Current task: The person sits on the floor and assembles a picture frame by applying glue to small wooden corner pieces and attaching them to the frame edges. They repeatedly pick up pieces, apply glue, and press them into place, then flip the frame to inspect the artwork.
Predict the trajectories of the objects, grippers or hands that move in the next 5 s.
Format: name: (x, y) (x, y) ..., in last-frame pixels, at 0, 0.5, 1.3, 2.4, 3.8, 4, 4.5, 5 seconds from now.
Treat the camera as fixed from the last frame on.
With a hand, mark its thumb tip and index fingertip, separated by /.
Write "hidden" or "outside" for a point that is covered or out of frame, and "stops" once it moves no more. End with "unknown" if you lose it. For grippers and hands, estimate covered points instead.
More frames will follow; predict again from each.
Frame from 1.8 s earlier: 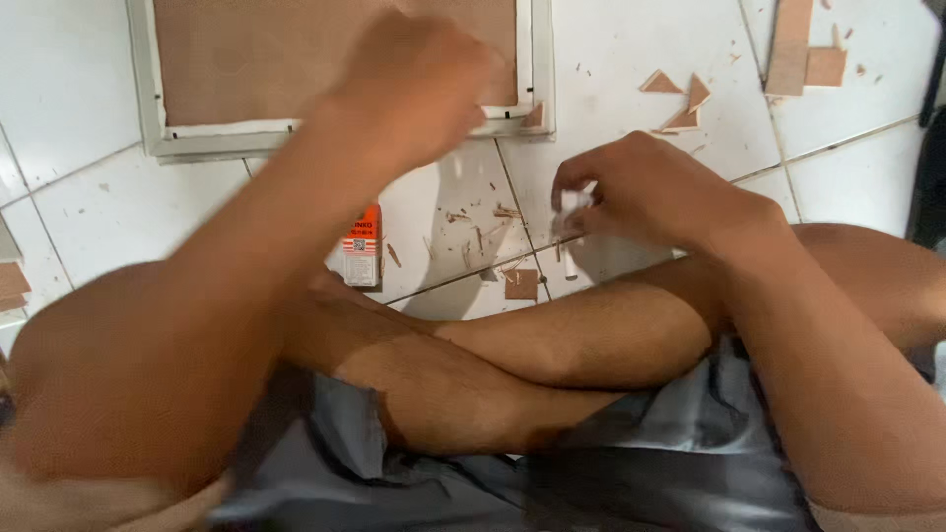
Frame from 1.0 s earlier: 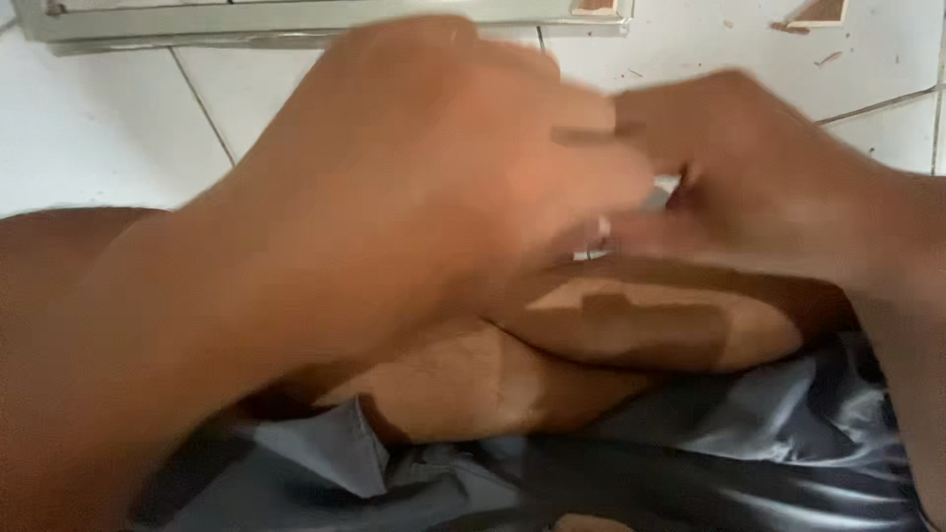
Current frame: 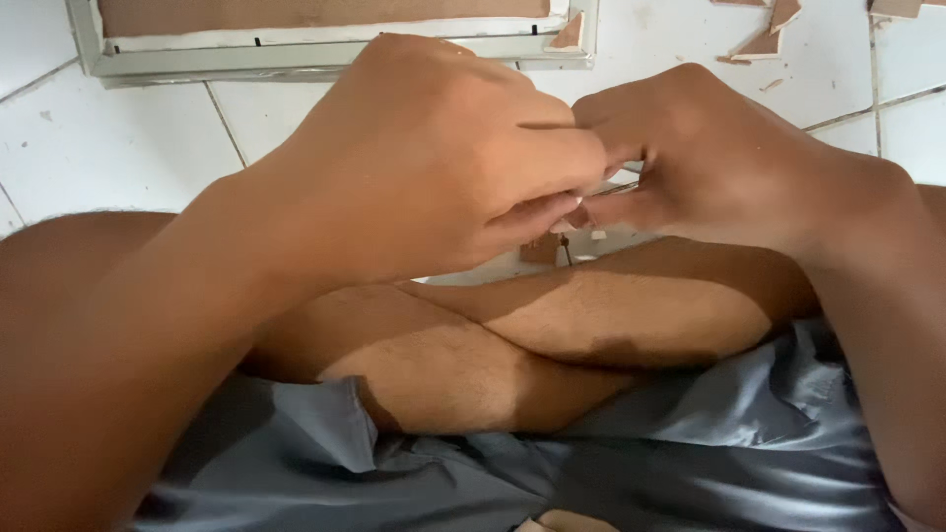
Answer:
small white glue bottle: (594, 195) (587, 187) (568, 184) (642, 74) (630, 46) (630, 47) (627, 41) (632, 35)
left hand: (563, 159)/(523, 191) (546, 169)/(540, 181) (567, 126)/(531, 149) (526, 103)/(520, 91) (566, 21)/(573, 27) (567, 23)/(568, 35) outside/(547, 33) (555, 16)/(560, 30)
right hand: (563, 223)/(549, 216) (553, 210)/(580, 197) (552, 214)/(548, 196) (621, 96)/(639, 72) (628, 60)/(638, 34) (631, 57)/(638, 34) stops

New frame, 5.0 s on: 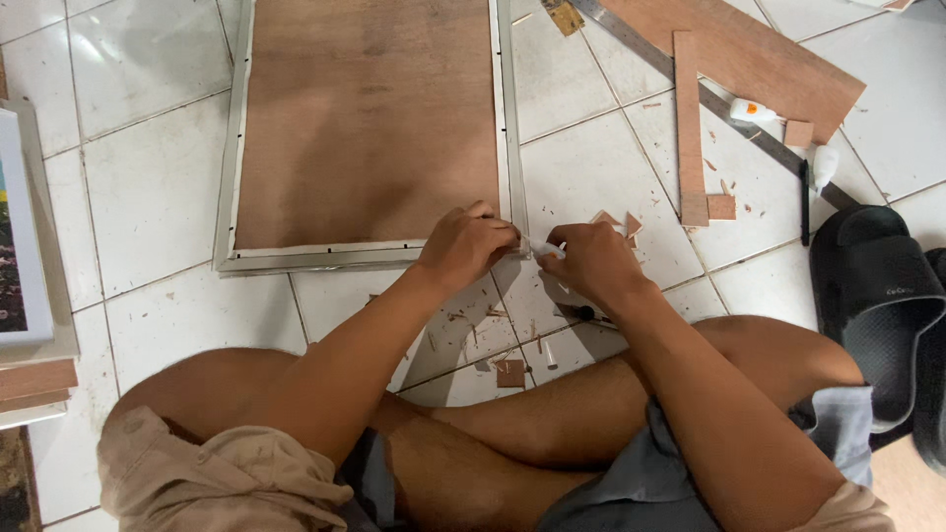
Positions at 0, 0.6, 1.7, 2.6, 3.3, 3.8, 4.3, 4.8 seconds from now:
small white glue bottle: (551, 250) (551, 246) (547, 272) (514, 307) (511, 303) (539, 264) (567, 248) (553, 250)
left hand: (508, 242)/(511, 248) (506, 243)/(512, 246) (508, 237)/(496, 242) (490, 240)/(503, 253) (486, 245)/(494, 254) (490, 237)/(514, 249) (507, 252)/(503, 254) (518, 245)/(522, 250)
right hand: (551, 257)/(556, 248) (552, 251)/(555, 243) (539, 282)/(538, 261) (521, 318)/(501, 310) (508, 317)/(500, 307) (537, 274)/(530, 267) (562, 255)/(566, 238) (556, 259)/(557, 246)

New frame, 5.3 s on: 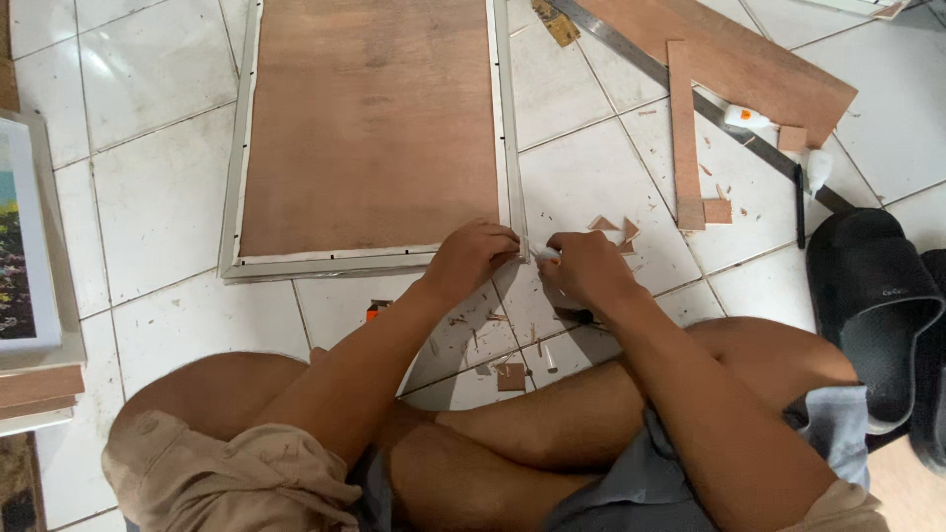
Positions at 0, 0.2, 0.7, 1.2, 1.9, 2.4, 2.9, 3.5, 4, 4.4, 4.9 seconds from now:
small white glue bottle: (548, 254) (547, 255) (547, 254) (545, 251) (545, 252) (546, 251) (549, 255) (558, 215) (544, 219) (543, 220) (546, 236)
left hand: (517, 250)/(521, 251) (519, 250)/(523, 252) (520, 251)/(521, 253) (520, 250)/(521, 252) (518, 251)/(519, 251) (516, 245)/(517, 253) (517, 240)/(514, 251) (505, 259)/(513, 251) (502, 244)/(501, 232) (507, 248)/(497, 235) (506, 247)/(488, 233)
right hand: (553, 264)/(551, 252) (550, 262)/(550, 250) (550, 262)/(550, 254) (546, 258)/(547, 251) (545, 256)/(547, 248) (544, 257)/(546, 249) (546, 258)/(547, 252) (538, 230)/(551, 220) (528, 238)/(543, 230) (523, 239)/(542, 228) (532, 265)/(545, 243)

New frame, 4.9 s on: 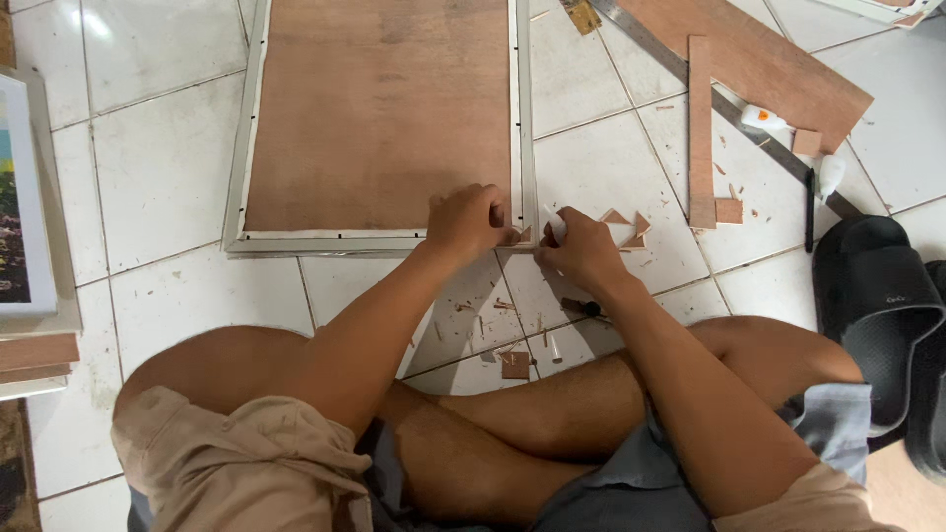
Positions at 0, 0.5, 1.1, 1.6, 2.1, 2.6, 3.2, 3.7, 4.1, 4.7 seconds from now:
small white glue bottle: (556, 226) (564, 226) (578, 214) (576, 229) (547, 259) (536, 260) (534, 256) (535, 255) (583, 220) (608, 182)
left hand: (516, 235)/(498, 220) (516, 236)/(497, 221) (517, 236)/(496, 223) (513, 234)/(493, 223) (513, 233)/(488, 221) (494, 233)/(485, 219) (487, 230)/(483, 217) (490, 229)/(483, 217) (507, 237)/(483, 218) (513, 242)/(482, 222)
right hand: (540, 255)/(553, 233) (540, 247)/(555, 238) (551, 233)/(552, 223) (550, 251)/(551, 245) (532, 278)/(542, 267) (531, 272)/(543, 268) (529, 263)/(538, 259) (529, 261)/(539, 258) (569, 217)/(580, 208) (598, 199)/(614, 167)

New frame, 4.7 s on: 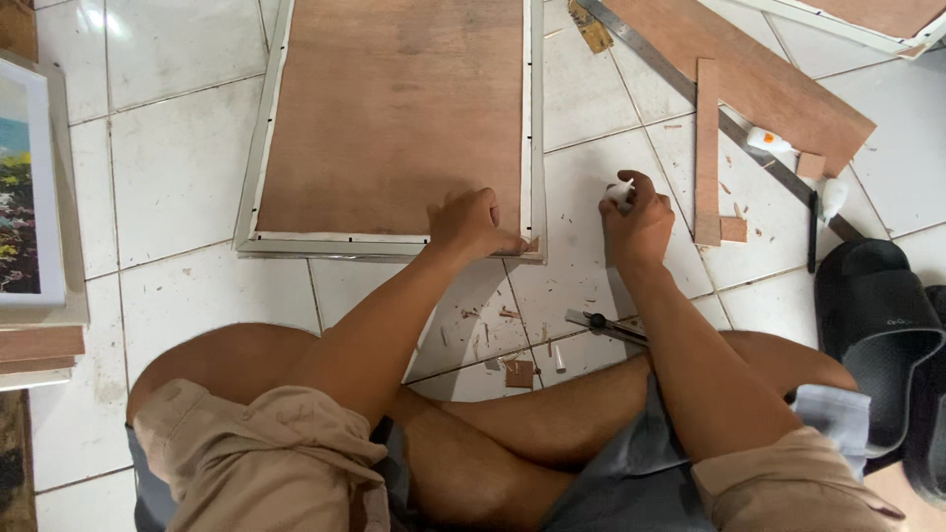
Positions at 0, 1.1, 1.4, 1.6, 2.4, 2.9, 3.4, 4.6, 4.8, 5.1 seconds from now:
left hand: (525, 248)/(494, 227) (513, 247)/(495, 225) (518, 249)/(494, 223) (524, 253)/(494, 222) (520, 250)/(495, 223) (511, 240)/(497, 217) (505, 246)/(496, 221) stops
right hand: (609, 210)/(625, 179) (553, 267)/(533, 260) (558, 258)/(540, 246) (582, 246)/(560, 226) (574, 247)/(553, 232) (580, 245)/(560, 235) (553, 261)/(537, 254) stops

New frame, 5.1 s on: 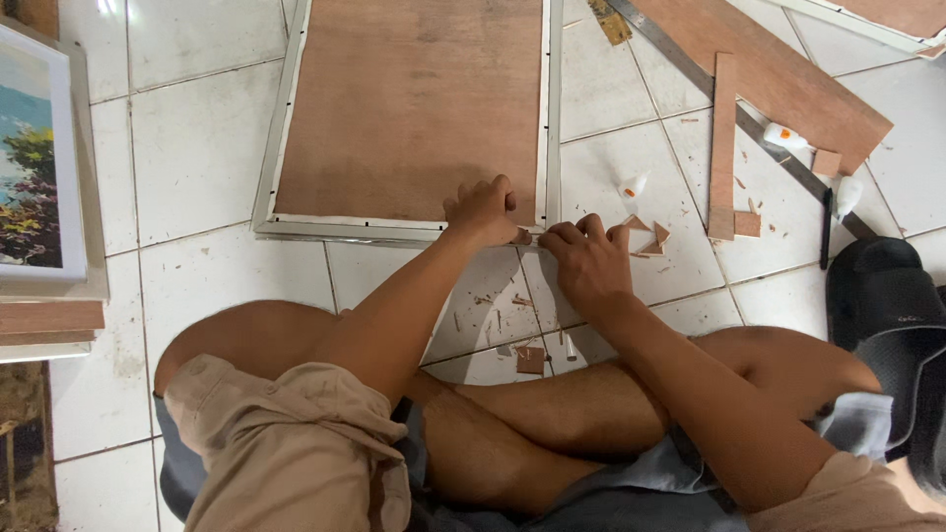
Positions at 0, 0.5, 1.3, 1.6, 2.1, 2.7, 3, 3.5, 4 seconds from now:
silver picture frame with plywood backing: (417, 98) (417, 98) (417, 98) (417, 98) (412, 80) (420, 84) (410, 57) (412, 29) outside
triangular plywood corner piece: (535, 238) (535, 235) (538, 235) (541, 234) (545, 231) (554, 232) (580, 202) (631, 162) (646, 1)
left hand: (515, 235)/(511, 208) (512, 233)/(512, 208) (510, 234)/(512, 207) (509, 212)/(507, 205) (297, 138)/(246, 152) (293, 144)/(267, 162) (280, 99)/(251, 135) (263, 96)/(271, 129) (331, 132)/(340, 119)
right hand: (572, 250)/(547, 247) (575, 246)/(549, 245) (574, 244)/(545, 244) (568, 257)/(544, 243) (561, 251)/(560, 202) (566, 214)/(583, 198) (626, 174)/(578, 182) (504, 148)/(506, 124) (578, 44)/(558, 22)

